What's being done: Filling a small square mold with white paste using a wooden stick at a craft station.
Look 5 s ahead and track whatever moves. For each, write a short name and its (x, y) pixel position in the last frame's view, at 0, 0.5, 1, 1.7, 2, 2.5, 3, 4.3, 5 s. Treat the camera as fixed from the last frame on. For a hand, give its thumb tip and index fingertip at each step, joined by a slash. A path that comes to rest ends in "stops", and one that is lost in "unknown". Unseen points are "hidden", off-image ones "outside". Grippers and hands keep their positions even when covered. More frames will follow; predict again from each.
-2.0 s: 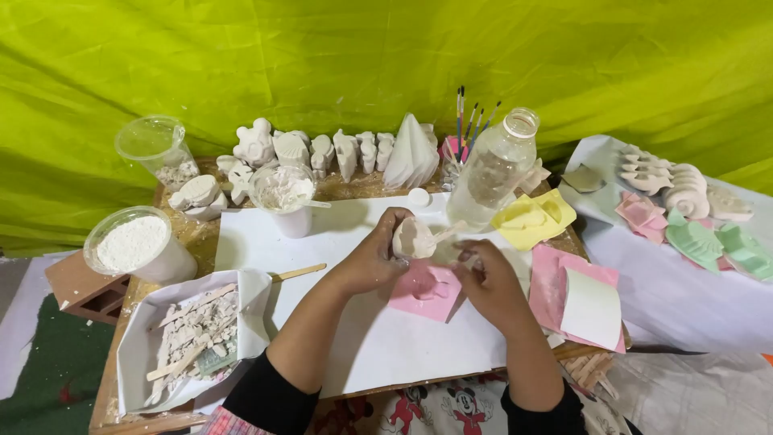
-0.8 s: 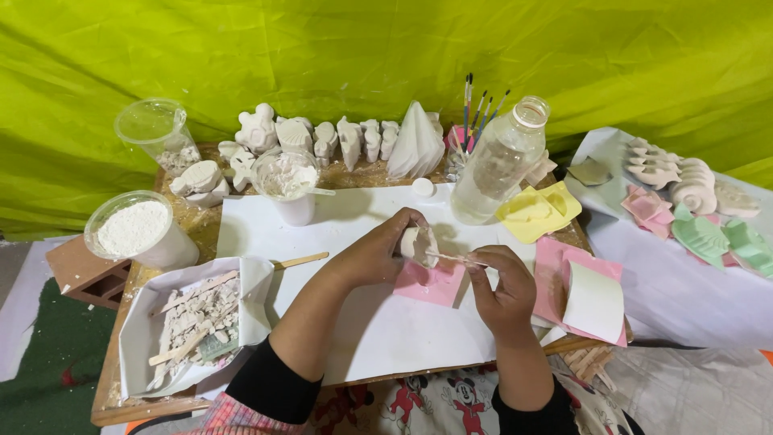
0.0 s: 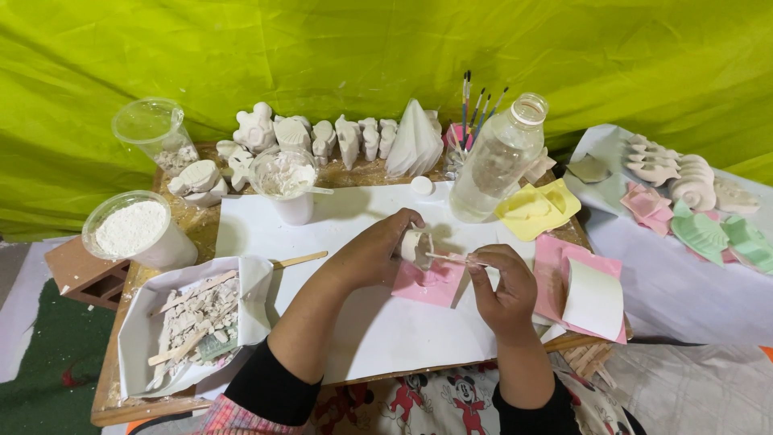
wooden craft stick: (451, 257) (451, 261) (446, 254) (446, 261) (450, 254) (454, 257) (453, 265) (458, 263) (467, 252)
left hand: (399, 275)/(419, 231) (389, 265)/(417, 230) (394, 253)/(418, 223) (396, 245)/(421, 222) (397, 245)/(422, 221) (397, 243)/(423, 221) (399, 244)/(424, 221) (403, 242)/(428, 219) (402, 238)/(422, 214)
right hand: (473, 262)/(471, 259) (472, 264)/(471, 263) (465, 263)/(461, 261) (466, 266)/(454, 268) (464, 263)/(450, 260) (483, 267)/(468, 266) (475, 271)/(458, 276) (482, 266)/(469, 270) (497, 257)/(477, 259)

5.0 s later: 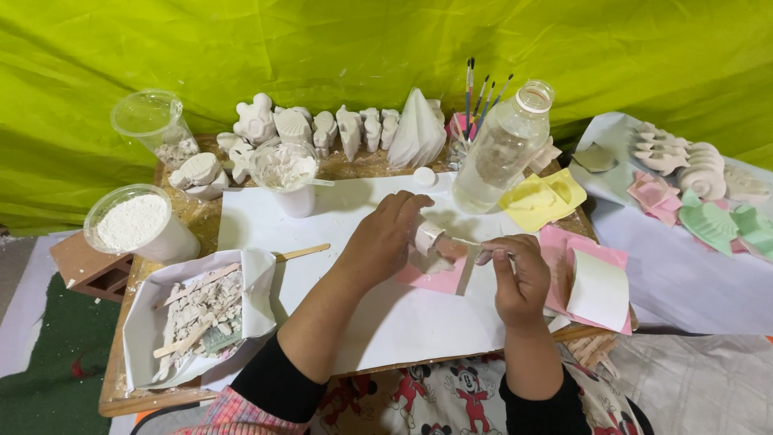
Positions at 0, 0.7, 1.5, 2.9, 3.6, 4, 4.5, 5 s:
small plastic cup of white paste: (428, 237) (433, 245) (431, 243) (431, 243) (417, 220) stops
wooden craft stick: (471, 244) (466, 258) (450, 265) (460, 251) (455, 260) stops
left hand: (405, 230)/(425, 205) (409, 234)/(434, 210) (407, 235)/(430, 207) (406, 232)/(429, 207) (394, 224)/(408, 188) (394, 222)/(410, 185) stops
right hand: (502, 249)/(482, 250) (500, 258)/(483, 265) (468, 280)/(457, 285) (480, 255)/(464, 256) (481, 252)/(474, 261) stops

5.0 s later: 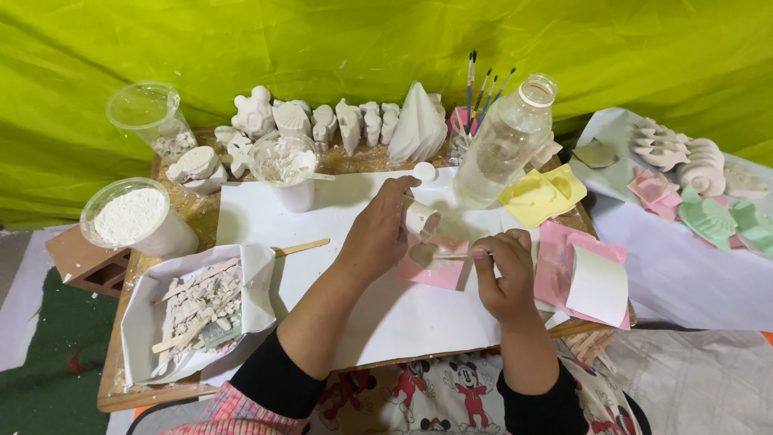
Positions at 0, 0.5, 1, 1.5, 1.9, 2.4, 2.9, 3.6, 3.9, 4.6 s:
small plastic cup of white paste: (422, 220) (422, 221) (423, 226) (425, 227) (430, 235) (435, 242) (435, 244) (434, 243) (431, 240) (414, 212)
wooden craft stick: (454, 256) (451, 256) (460, 241) (461, 242) (463, 248) (467, 247) (465, 251) (470, 250) (473, 253) (450, 259)
left hand: (399, 219)/(415, 183) (399, 220)/(415, 183) (400, 231)/(423, 189) (401, 232)/(426, 192) (405, 228)/(434, 200) (411, 226)/(438, 208) (413, 228)/(438, 208) (411, 228)/(435, 204) (409, 229)/(433, 202) (394, 216)/(406, 177)
right hand: (478, 248)/(472, 256) (476, 250)/(469, 258) (494, 255)/(475, 251) (488, 251)/(469, 244) (481, 251)/(465, 245) (487, 250)/(471, 251) (484, 251)/(471, 259) (492, 249)/(480, 259) (503, 252)/(489, 261) (469, 248)/(465, 256)

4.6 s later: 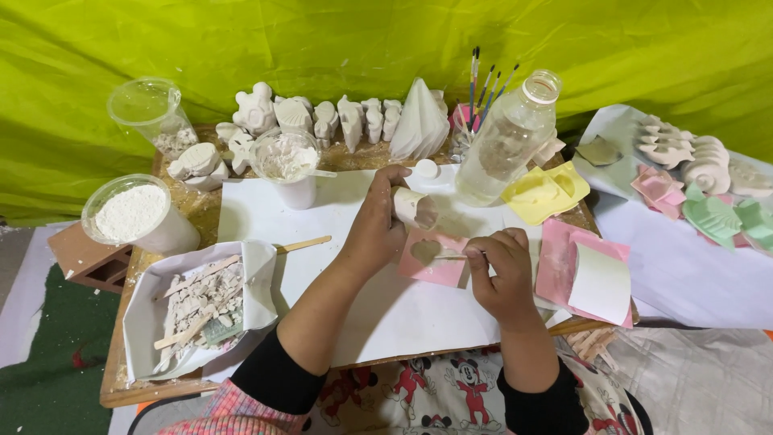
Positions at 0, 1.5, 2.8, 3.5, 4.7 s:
small plastic cup of white paste: (415, 209) (420, 213) (426, 223) (434, 234) (438, 238)
wooden craft stick: (452, 256) (451, 256) (457, 242) (454, 251) (466, 251)
left hand: (396, 214)/(407, 174) (397, 220)/(412, 181) (406, 215)/(439, 196) (407, 224)/(444, 204) (413, 225)/(446, 213)
right hand: (471, 246)/(467, 254) (470, 250)/(462, 257) (483, 248)/(466, 242) (473, 260)/(457, 255) (488, 251)/(471, 257)

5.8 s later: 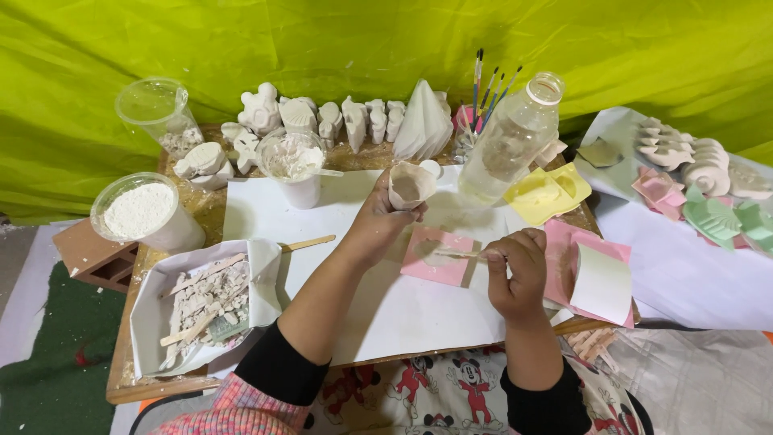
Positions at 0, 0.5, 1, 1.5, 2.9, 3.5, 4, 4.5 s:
small plastic cup of white paste: (409, 187) (417, 205) (437, 230) (440, 231) (442, 238) (442, 238) (441, 237) (433, 225)
wooden craft stick: (460, 254) (477, 248) (467, 237) (470, 240) (474, 253) (477, 251) (478, 254) (458, 253)
left hand: (415, 214)/(413, 176) (436, 227)/(421, 183) (438, 247)/(449, 209) (424, 233)/(449, 210) (422, 219)/(443, 217) (420, 221)/(442, 216) (419, 220)/(440, 214) (406, 215)/(433, 204)
right hand: (493, 247)/(482, 259) (529, 248)/(510, 256) (493, 254)/(481, 253) (483, 252)/(475, 250) (494, 248)/(483, 260) (493, 247)/(481, 258) (502, 249)/(490, 263) (494, 247)/(485, 263)

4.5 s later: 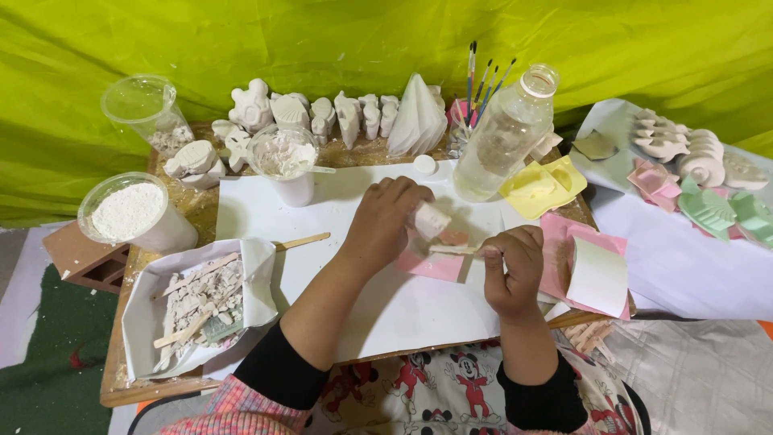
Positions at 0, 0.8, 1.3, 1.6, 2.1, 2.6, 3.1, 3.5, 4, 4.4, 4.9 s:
small plastic cup of white paste: (429, 221) (408, 189) (415, 207) (435, 221) (395, 179) (386, 186) stops
wooden craft stick: (454, 249) (457, 251) (494, 247) (460, 241) (418, 176) (396, 188) stops
left hand: (402, 211)/(428, 200) (426, 204)/(410, 172) (429, 225)/(424, 192) (438, 244)/(437, 209) (408, 200)/(388, 174) (403, 215)/(373, 181) (395, 228)/(395, 227) (400, 235)/(403, 234) (399, 239)/(397, 242) (400, 244)/(399, 247) (396, 234)/(397, 244)
right hand: (490, 242)/(481, 258) (488, 242)/(481, 257) (560, 272)/(529, 274) (488, 259)/(481, 247) (476, 228)/(486, 204) (474, 238)/(480, 206) (469, 255)/(477, 215) (462, 266)/(477, 215) (459, 270)/(464, 220) (461, 266)/(463, 218) (500, 249)/(514, 221)

